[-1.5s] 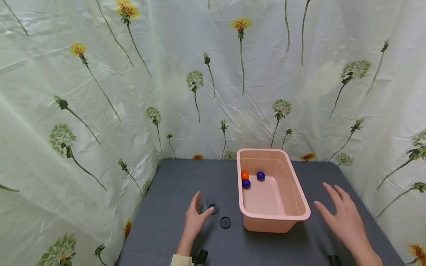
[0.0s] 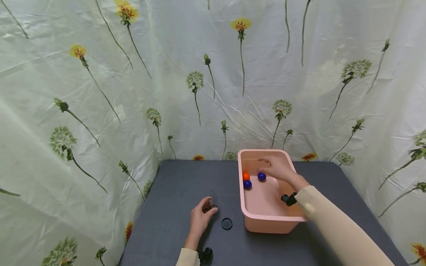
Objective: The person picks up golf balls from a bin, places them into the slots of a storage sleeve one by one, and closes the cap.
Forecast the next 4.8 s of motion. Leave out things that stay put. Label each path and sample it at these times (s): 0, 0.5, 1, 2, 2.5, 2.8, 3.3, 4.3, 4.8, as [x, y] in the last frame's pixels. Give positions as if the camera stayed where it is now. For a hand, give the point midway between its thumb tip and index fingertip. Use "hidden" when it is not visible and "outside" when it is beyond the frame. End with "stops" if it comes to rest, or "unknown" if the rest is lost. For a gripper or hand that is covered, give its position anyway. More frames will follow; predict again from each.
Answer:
blue golf ball: [262, 177] [262, 177] [262, 179] [265, 187] [262, 182] [262, 178] [261, 175] [250, 179] [245, 180]
right hand: [258, 165] [259, 174] [261, 179] [263, 191] [259, 187] [258, 182] [256, 178] [245, 181] [239, 182]

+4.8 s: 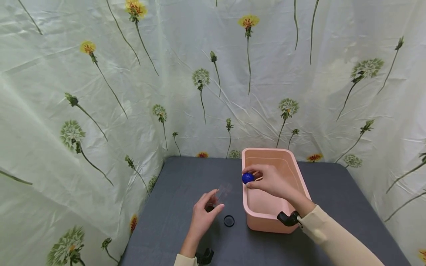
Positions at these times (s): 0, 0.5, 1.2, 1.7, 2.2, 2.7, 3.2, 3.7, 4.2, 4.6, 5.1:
blue golf ball: [248, 178] [241, 184] [239, 187] [238, 189] [241, 190] [229, 197] [215, 203] [214, 203] [215, 206] [215, 206] [219, 206]
right hand: [243, 181] [236, 185] [235, 188] [233, 191] [235, 191] [235, 191] [240, 181] [246, 170] [250, 178] [250, 181] [251, 183]

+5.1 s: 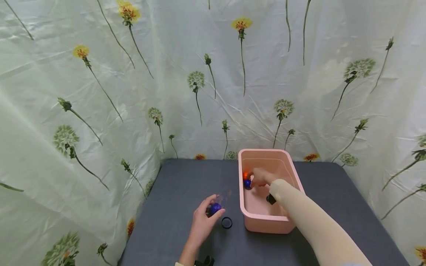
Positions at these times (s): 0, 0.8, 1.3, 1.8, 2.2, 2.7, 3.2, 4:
blue golf ball: [248, 184] [252, 192] [252, 190] [252, 187] [252, 186] [253, 184] [252, 180] [243, 186]
right hand: [248, 184] [250, 196] [249, 194] [249, 190] [248, 188] [249, 187] [247, 183] [240, 187]

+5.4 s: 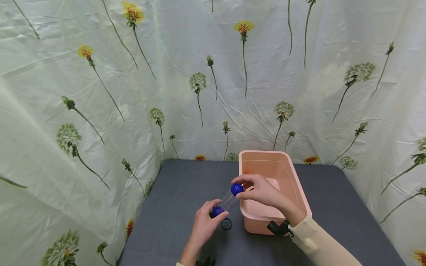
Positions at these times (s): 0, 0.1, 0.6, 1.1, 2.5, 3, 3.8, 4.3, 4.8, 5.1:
clear plastic tube sleeve: [226, 202] [226, 202] [225, 202] [224, 202] [220, 201] [217, 201] [216, 203] [218, 203] stops
blue golf ball: [218, 211] [218, 211] [218, 211] [215, 211] [213, 208] [210, 209] [208, 210] [210, 210] [213, 210] [214, 210]
blue golf ball: [237, 189] [237, 190] [232, 196] [222, 205] [219, 202] [217, 202] [215, 205] [217, 204] stops
orange golf ball: [246, 173] [246, 173] [246, 173] [246, 173] [246, 173] [245, 176] [247, 182] [248, 185] stops
left hand: [223, 208] [223, 208] [223, 208] [221, 207] [216, 205] [215, 205] [214, 207] [216, 207] [218, 206] [219, 207]
right hand: [232, 191] [232, 191] [232, 192] [231, 189] [244, 174] [247, 178] [249, 188] stops

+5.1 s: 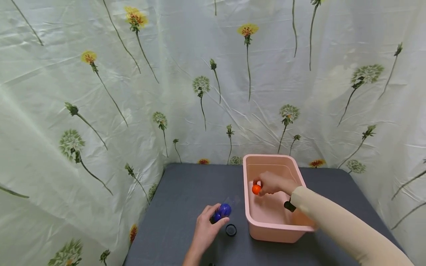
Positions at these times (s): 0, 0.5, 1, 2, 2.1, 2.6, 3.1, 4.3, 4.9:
clear plastic tube sleeve: [226, 209] [226, 209] [227, 209] [228, 209] [228, 208] [229, 211] [223, 210] [204, 213] [208, 215]
blue golf ball: [218, 216] [218, 216] [220, 217] [220, 216] [220, 216] [221, 216] [216, 216] [202, 220] [205, 222]
blue golf ball: [225, 210] [225, 209] [227, 210] [227, 209] [227, 209] [229, 211] [222, 210] [204, 214] [208, 216]
orange golf ball: [256, 189] [260, 186] [264, 186] [249, 196] [247, 197] [236, 204] [229, 202] [206, 204] [211, 207]
left hand: [224, 212] [224, 213] [225, 213] [226, 212] [226, 212] [228, 213] [222, 211] [203, 214] [206, 217]
right hand: [254, 193] [258, 189] [262, 191] [245, 199] [244, 201] [240, 203] [237, 206] [223, 231] [226, 238]

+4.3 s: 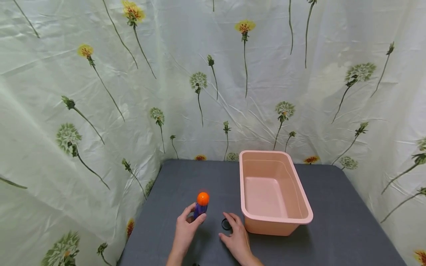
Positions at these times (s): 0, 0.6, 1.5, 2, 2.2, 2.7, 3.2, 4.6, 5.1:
clear plastic tube sleeve: [201, 208] [204, 210] [206, 212] [206, 213] [207, 211] [213, 214] [217, 217] [215, 223] [214, 216]
blue golf ball: [198, 214] [202, 216] [202, 219] [203, 219] [203, 218] [208, 219] [210, 221] [209, 226] [208, 220]
blue golf ball: [201, 208] [204, 210] [206, 213] [206, 214] [206, 212] [212, 215] [217, 217] [215, 223] [214, 216]
orange golf ball: [203, 199] [207, 201] [209, 204] [209, 205] [210, 204] [218, 207] [225, 211] [222, 217] [220, 211]
round black cap: [226, 224] [225, 229] [224, 233] [224, 233] [224, 228] [233, 214] [235, 204] [227, 213] [226, 207]
left hand: [199, 209] [203, 212] [204, 214] [204, 215] [205, 214] [211, 215] [218, 219] [215, 225] [215, 218]
right hand: [219, 225] [222, 232] [220, 236] [220, 236] [220, 232] [229, 217] [229, 207] [219, 217] [218, 211]

